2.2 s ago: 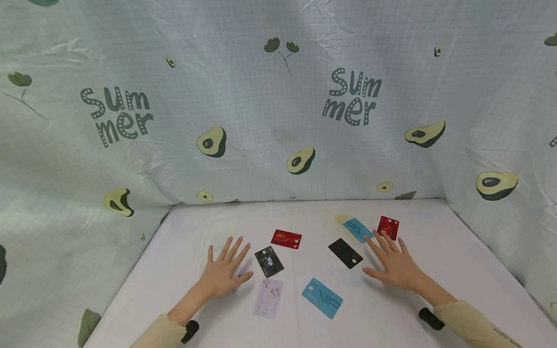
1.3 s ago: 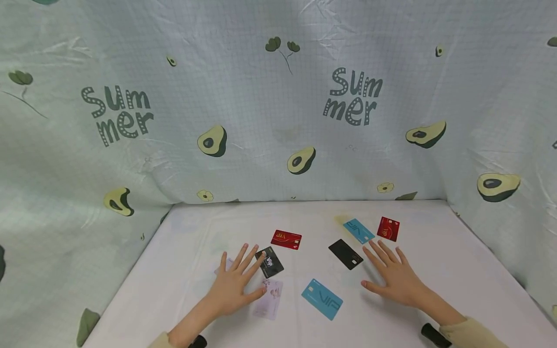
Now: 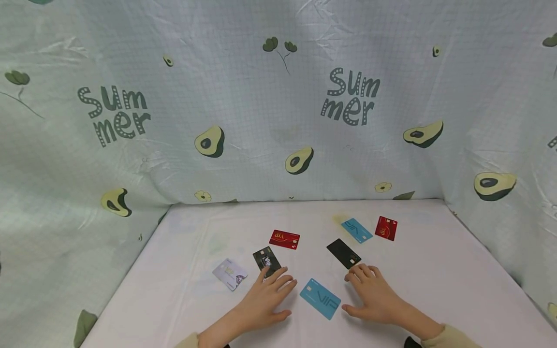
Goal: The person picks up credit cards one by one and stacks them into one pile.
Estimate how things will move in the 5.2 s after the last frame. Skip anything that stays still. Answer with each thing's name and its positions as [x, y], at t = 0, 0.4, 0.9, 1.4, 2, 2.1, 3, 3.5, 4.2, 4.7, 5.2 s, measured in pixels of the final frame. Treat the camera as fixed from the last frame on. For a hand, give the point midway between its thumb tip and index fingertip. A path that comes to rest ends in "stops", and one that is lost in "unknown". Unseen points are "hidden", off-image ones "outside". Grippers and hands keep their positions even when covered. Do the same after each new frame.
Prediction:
left hand: [291, 297] [298, 299] [304, 297] [307, 296] [310, 297] [311, 297] [312, 295] stops
right hand: [339, 295] [334, 299] [328, 302] [324, 304] [323, 304] [323, 304] stops

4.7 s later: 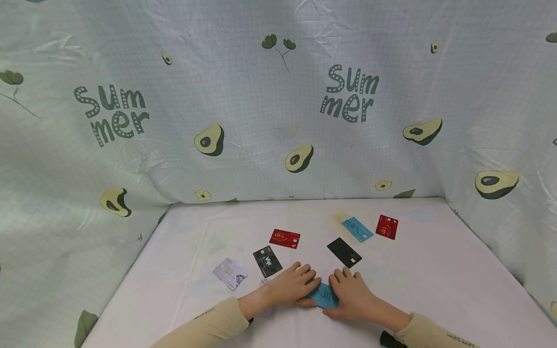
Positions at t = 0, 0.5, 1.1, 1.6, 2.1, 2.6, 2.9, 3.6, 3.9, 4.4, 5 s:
light blue VIP card: [324, 296] [325, 294] [325, 294] [323, 285] [319, 274] [316, 266] [315, 262] stops
left hand: [315, 293] [315, 292] [314, 294] [312, 286] [308, 275] [306, 267] [305, 264] stops
right hand: [322, 297] [325, 299] [326, 298] [325, 288] [321, 276] [318, 267] [317, 265] stops

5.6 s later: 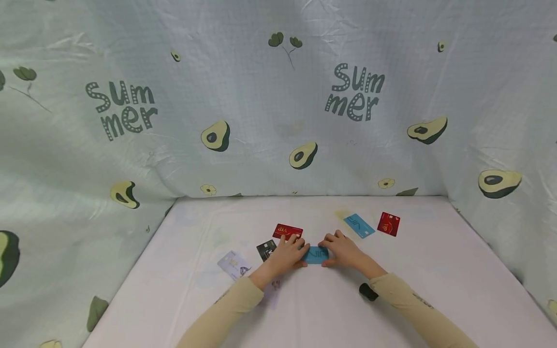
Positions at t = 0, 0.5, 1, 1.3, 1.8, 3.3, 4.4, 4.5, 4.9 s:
left hand: [305, 255] [306, 254] [307, 255] [307, 256] [314, 253] [336, 239] [339, 244] stops
right hand: [317, 256] [318, 255] [328, 251] [338, 254] [349, 252] stops

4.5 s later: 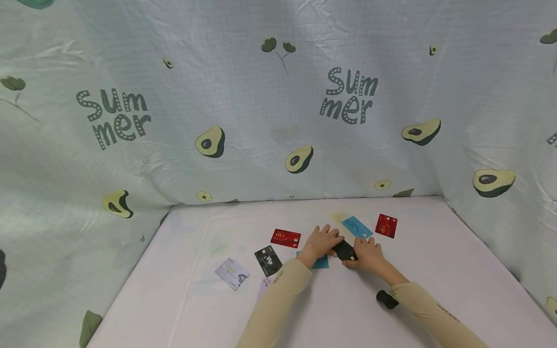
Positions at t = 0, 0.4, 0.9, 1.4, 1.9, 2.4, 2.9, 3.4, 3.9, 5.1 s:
plain black card: [344, 250] [344, 251] [344, 251] [344, 251] [344, 251] [344, 251] [344, 253] [342, 256] [337, 258] [322, 261]
left hand: [337, 247] [336, 247] [337, 248] [339, 249] [338, 249] [337, 249] [337, 251] [334, 254] [328, 257] [311, 260]
right hand: [347, 255] [345, 255] [345, 255] [345, 255] [346, 255] [347, 254] [346, 256] [343, 258] [338, 260] [324, 261]

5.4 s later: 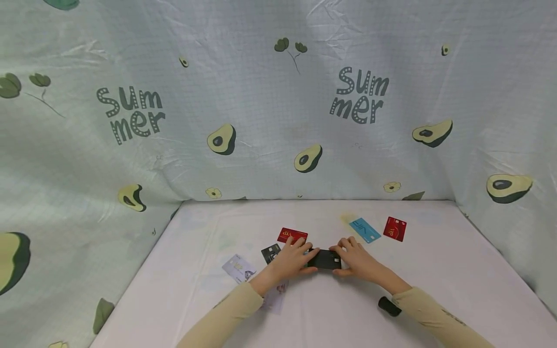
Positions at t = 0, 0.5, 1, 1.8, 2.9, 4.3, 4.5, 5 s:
left hand: [315, 260] [309, 258] [305, 257] [305, 258] [305, 260] [304, 258] [301, 256] [294, 251]

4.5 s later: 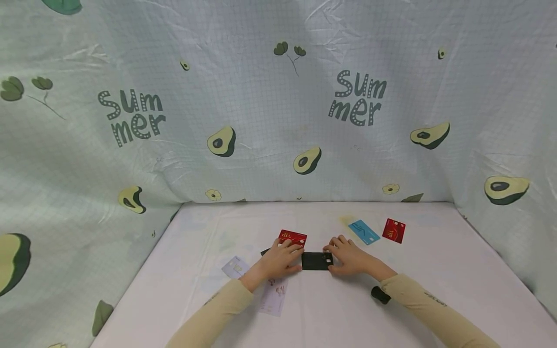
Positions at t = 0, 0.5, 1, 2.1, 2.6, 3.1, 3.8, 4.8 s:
left hand: [300, 259] [292, 254] [288, 245] [279, 237] [283, 237] stops
right hand: [322, 259] [320, 256] [317, 249] [304, 237] [298, 238] [296, 241] stops

